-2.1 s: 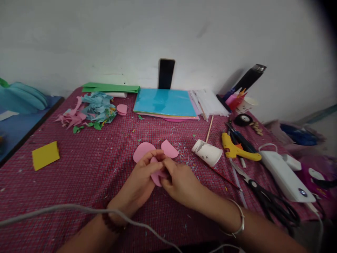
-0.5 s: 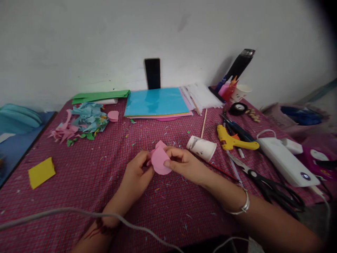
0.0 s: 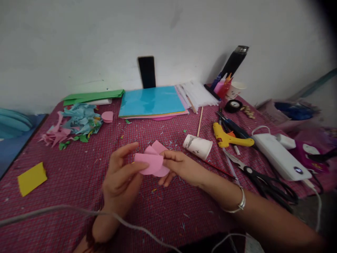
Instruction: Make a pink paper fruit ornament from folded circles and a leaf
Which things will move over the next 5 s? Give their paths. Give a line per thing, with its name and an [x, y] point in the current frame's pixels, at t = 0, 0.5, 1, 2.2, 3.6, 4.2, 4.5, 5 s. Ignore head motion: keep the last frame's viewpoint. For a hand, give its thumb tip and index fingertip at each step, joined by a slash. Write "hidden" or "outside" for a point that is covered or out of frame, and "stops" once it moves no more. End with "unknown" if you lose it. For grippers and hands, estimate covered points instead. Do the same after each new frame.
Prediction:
stack of folded pink paper circles: [160, 169] [151, 178] [155, 171] [110, 169] [115, 153] [110, 152] [106, 153] [103, 152]
folded pink paper circle: [148, 163] hidden hidden hidden [125, 161] stops
folded pink paper circle: [159, 146] [159, 146] [159, 146] [159, 146] [159, 146] [159, 146] [160, 150] [135, 153]
left hand: [139, 167]/[146, 165] [136, 164]/[143, 154] [157, 168]/[158, 154] [110, 150]/[115, 146] [127, 155]/[124, 145] [124, 153]/[120, 145] [120, 153]/[115, 143] [118, 153]/[115, 141]
right hand: [160, 161]/[159, 165] [152, 173]/[151, 180] [157, 167]/[155, 172] [167, 144]/[165, 142] [169, 135]/[170, 138] [163, 149]/[164, 148] [162, 153]/[165, 153] [126, 137]/[131, 146]

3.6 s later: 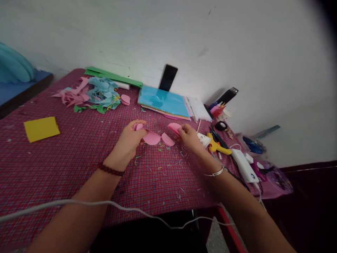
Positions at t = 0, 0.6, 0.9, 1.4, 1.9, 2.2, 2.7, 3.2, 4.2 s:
stack of folded pink paper circles: [138, 127] [135, 125] [133, 125] [136, 122] [120, 127] [127, 123] [150, 133] [170, 141] [170, 141]
folded pink paper circle: [167, 140] [167, 140] [166, 139] [152, 133] [147, 131] [142, 136] stops
left hand: [149, 132]/[147, 124] [147, 129]/[144, 122] [145, 128]/[142, 120] [151, 125]/[146, 117] [124, 111]/[121, 112] [124, 108]/[134, 112] [170, 142]/[164, 130] [163, 138]/[165, 134] [85, 114]/[81, 119]
right hand: [179, 129]/[178, 132] [171, 138]/[171, 138] [168, 142]/[172, 142] [151, 118]/[151, 127] [147, 127]/[147, 131] [144, 128]/[142, 128] [161, 154]/[155, 142] [169, 144]/[168, 146] [169, 140]/[169, 148]

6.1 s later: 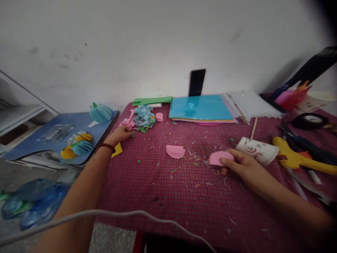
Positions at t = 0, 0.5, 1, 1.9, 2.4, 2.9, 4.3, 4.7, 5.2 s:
stack of folded pink paper circles: [221, 158] [226, 165] [226, 166] [221, 173] stops
green paper leaf: [139, 162] [139, 162] [138, 163] [205, 163] [208, 161] [203, 168] [193, 172] stops
small green paper stem: [132, 135] [129, 136] hidden hidden hidden hidden [203, 159] [209, 171] [218, 188]
left hand: [133, 129]/[132, 126] [131, 139]/[131, 139] [136, 165]/[140, 161] [215, 160]/[207, 161] [217, 158]/[210, 156] [205, 162]/[206, 163] [205, 154]/[201, 158] [213, 159]/[207, 161] [204, 175]/[221, 176]
right hand: [218, 158]/[221, 164] [223, 164]/[227, 172] [222, 164]/[227, 173] [224, 167]/[217, 160] [211, 159]/[213, 162] [215, 158]/[215, 159] [216, 163]/[213, 164] [211, 166]/[210, 165] [217, 161]/[216, 161]

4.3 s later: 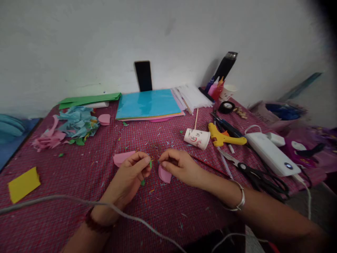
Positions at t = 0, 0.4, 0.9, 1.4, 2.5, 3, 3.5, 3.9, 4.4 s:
small green paper stem: [151, 164] [158, 176] [168, 190] hidden [159, 174] [162, 171] [161, 171] [162, 170] [123, 163]
left hand: [152, 158]/[150, 164] [158, 163]/[155, 166] [155, 180]/[170, 176] [167, 192]/[166, 200] [156, 165]/[155, 174] [161, 172]/[161, 183] [160, 171]/[159, 184] [157, 169]/[156, 177] [126, 160]/[119, 160]
right hand: [165, 164]/[162, 166] [160, 169]/[158, 169] [166, 161]/[164, 162] [167, 165]/[162, 166] [163, 174]/[165, 177] [161, 172]/[164, 172] [162, 174]/[163, 174] [164, 174]/[161, 172] [170, 155]/[167, 152]

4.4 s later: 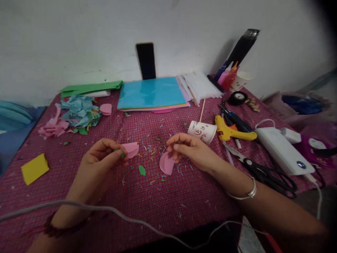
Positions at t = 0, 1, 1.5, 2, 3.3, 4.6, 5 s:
stack of folded pink paper circles: [167, 163] [167, 163] [167, 163] [167, 163] [160, 143] [164, 156] [164, 156]
green paper leaf: [142, 170] [142, 169] hidden hidden [83, 187] stops
small green paper stem: [123, 155] hidden hidden hidden [72, 199] stops
left hand: [126, 151]/[119, 151] [140, 172]/[144, 169] [144, 172]/[144, 166] [117, 174]/[119, 166] [152, 154]/[156, 155] [161, 158]/[154, 164] [159, 156]/[154, 164]
right hand: [172, 147]/[169, 145] [199, 165]/[194, 166] [198, 179]/[192, 178] [199, 180]/[193, 182] [168, 153]/[162, 138] [171, 146]/[166, 146] [168, 172]/[159, 141]

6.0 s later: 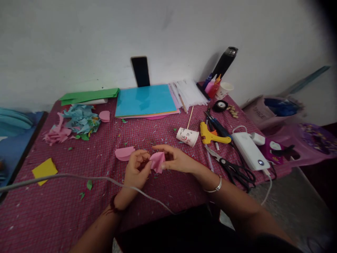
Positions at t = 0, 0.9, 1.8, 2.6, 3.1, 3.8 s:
stack of folded pink paper circles: [157, 161] [160, 157] [122, 149] [127, 151] [101, 143] [118, 146]
folded pink paper circle: [159, 165] [159, 165] [159, 165] [157, 164] [158, 159] [134, 142]
left hand: [153, 161]/[147, 152] [157, 163]/[156, 166] [123, 150]/[123, 144] [132, 152]/[131, 153] [100, 151]/[96, 154] [118, 155]/[115, 153]
right hand: [159, 169]/[152, 149] [162, 157]/[155, 150] [166, 145]/[168, 147] [163, 164]/[154, 156] [162, 157]/[163, 160] [178, 156]/[172, 149]

